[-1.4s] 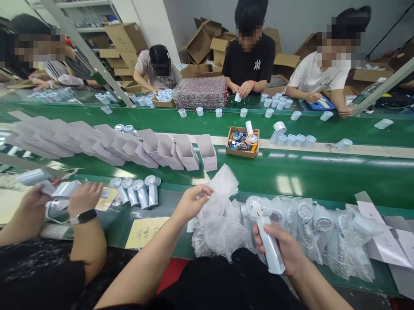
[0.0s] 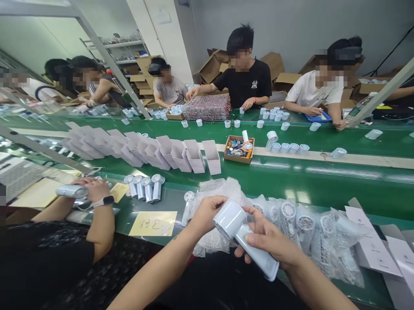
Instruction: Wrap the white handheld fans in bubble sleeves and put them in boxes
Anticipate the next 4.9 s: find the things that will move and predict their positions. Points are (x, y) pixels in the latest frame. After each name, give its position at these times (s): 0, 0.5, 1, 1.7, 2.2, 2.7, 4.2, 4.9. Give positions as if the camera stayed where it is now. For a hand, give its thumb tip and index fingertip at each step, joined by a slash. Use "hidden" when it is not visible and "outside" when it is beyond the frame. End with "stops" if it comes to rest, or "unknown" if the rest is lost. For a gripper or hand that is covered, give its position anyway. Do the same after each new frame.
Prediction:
white handheld fan: (245, 237) (247, 233) (255, 234) (240, 208) (222, 178) (221, 149) hidden hidden
white handheld fan: (188, 207) (188, 207) (188, 207) (188, 207) (188, 207) (188, 207) (188, 207) (179, 158)
clear bubble sleeve: (223, 207) (236, 193) (235, 184) (238, 210) (222, 179) (221, 149) hidden hidden
small white box: (212, 158) (212, 158) (212, 158) (212, 158) (212, 158) (227, 172) (367, 172) (367, 172)
left hand: (233, 208)/(232, 211) (225, 203)/(229, 204) (240, 224)/(249, 217) (230, 193)/(230, 202) (227, 182)/(224, 175) (214, 147)/(214, 148) unknown
right hand: (244, 238)/(239, 213) (242, 229)/(238, 217) (247, 210)/(249, 204) (253, 204)/(259, 217) (232, 163)/(233, 174) (231, 166)/(231, 155) (233, 173)/(235, 174) (226, 172)/(227, 175)

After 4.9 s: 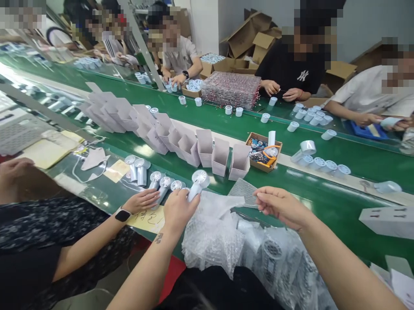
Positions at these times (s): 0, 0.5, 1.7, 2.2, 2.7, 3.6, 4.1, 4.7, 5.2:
white handheld fan: (197, 186) (309, 227) (303, 261) (313, 253) (265, 158) (317, 200) hidden hidden hidden
white handheld fan: (176, 189) (176, 189) (176, 189) (176, 189) (176, 189) hidden hidden (175, 196) (243, 217)
clear bubble sleeve: (245, 194) (252, 195) (290, 211) (312, 250) (266, 158) (318, 201) hidden hidden hidden
small white box: (239, 163) (239, 163) (239, 163) (239, 163) (260, 178) (296, 193) outside stops
left hand: (201, 196)/(194, 200) (241, 184)/(240, 187) (300, 271)/(308, 277) (300, 246)/(285, 201) (253, 151)/(246, 151) (315, 213)/(318, 216) (187, 182)/(187, 187) (179, 211)/(175, 218) (190, 195)/(192, 197)
right hand: (251, 197)/(249, 197) (315, 218)/(302, 213) (306, 251)/(297, 234) (336, 250)/(336, 271) (262, 182)/(262, 161) (319, 209)/(324, 191) unknown

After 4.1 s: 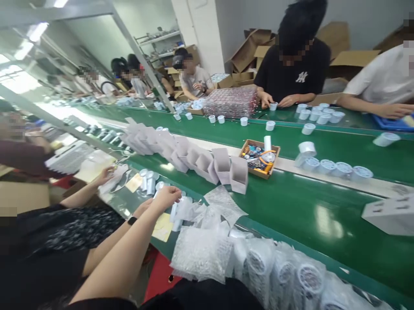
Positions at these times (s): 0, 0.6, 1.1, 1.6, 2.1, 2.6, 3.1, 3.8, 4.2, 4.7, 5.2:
white handheld fan: hidden (172, 204) (218, 226) (209, 248) (228, 267) outside (233, 287) (241, 256) (273, 174) (304, 177) (306, 190)
clear bubble sleeve: hidden hidden hidden (207, 204) (218, 213) (206, 236) (240, 245) (243, 257) (273, 173) (305, 177) (307, 190)
small white box: (239, 175) (239, 175) (239, 175) (239, 175) (239, 175) (239, 175) (239, 175) (239, 175) (272, 190) (296, 189) (305, 191)
left hand: (180, 191)/(180, 195) (174, 218)/(171, 225) (181, 203)/(185, 205) (199, 209)/(204, 211) (199, 225)/(203, 222) (215, 276)/(225, 277) (221, 256)/(223, 257) (236, 268)/(256, 229) (265, 168)/(261, 164) (302, 180)/(299, 176) (305, 205)/(305, 181)

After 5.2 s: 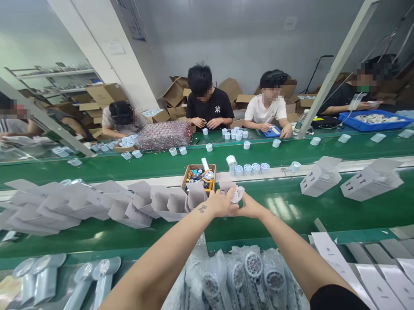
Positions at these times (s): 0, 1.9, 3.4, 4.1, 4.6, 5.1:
bubble-wrapped white fan: hidden (200, 216) (267, 181) hidden hidden hidden
bubble-wrapped white fan: hidden hidden (241, 293) (241, 293) (224, 301) (227, 194)
small white box: (232, 196) (283, 182) (301, 180) (300, 191) (320, 197) (320, 197)
small white box: (197, 197) (212, 193) (295, 185) stops
small white box: (179, 204) (179, 204) (179, 204) (179, 204) (215, 192) (234, 202)
left hand: (237, 207)/(234, 188) (194, 211)/(187, 195) outside outside (217, 294)/(213, 274) (215, 185)/(217, 184)
right hand: (231, 211)/(229, 192) (214, 212)/(213, 192) (286, 182)/(285, 171) (301, 180)/(304, 180) (216, 207)/(212, 188) (237, 209)/(235, 189)

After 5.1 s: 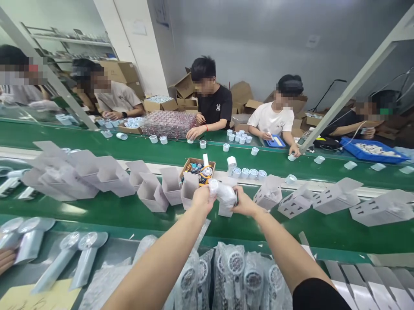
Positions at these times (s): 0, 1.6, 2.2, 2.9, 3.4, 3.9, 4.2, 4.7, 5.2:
white handheld fan: (87, 257) (87, 257) (86, 257) outside outside (259, 301) outside outside outside
clear bubble sleeve: (202, 232) (200, 229) (135, 271) outside outside outside (168, 309) outside outside
small white box: (226, 203) (246, 194) (310, 200) stops
left hand: (213, 182)/(215, 182) (199, 224)/(194, 223) (83, 275)/(77, 277) (78, 288)/(109, 287) outside outside/(202, 303) outside/(199, 302) outside outside
right hand: (230, 210)/(230, 190) (246, 213)/(243, 205) (144, 272)/(159, 260) outside outside outside/(257, 286) outside outside outside

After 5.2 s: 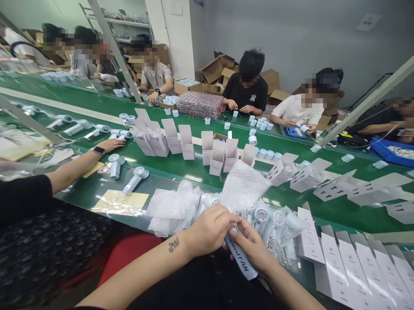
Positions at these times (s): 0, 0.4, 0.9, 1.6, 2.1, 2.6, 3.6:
white handheld fan: (239, 251) (241, 243) (244, 234) (246, 236) (275, 196) (267, 150) (277, 163)
clear bubble sleeve: (243, 189) (223, 187) (230, 186) (238, 206) (264, 200) (264, 151) (274, 165)
small white box: (248, 158) (248, 158) (248, 158) (248, 158) (248, 158) (255, 170) (273, 166)
left hand: (229, 223)/(234, 224) (229, 211)/(231, 216) (223, 214)/(226, 217) (231, 215)/(233, 218) (250, 210)/(254, 172) (256, 143)/(254, 144) (250, 186)/(244, 193)
right hand: (231, 230)/(230, 218) (237, 220)/(239, 217) (243, 216)/(246, 217) (243, 220)/(247, 227) (274, 182)/(275, 192) (259, 170)/(261, 158) (276, 172)/(278, 161)

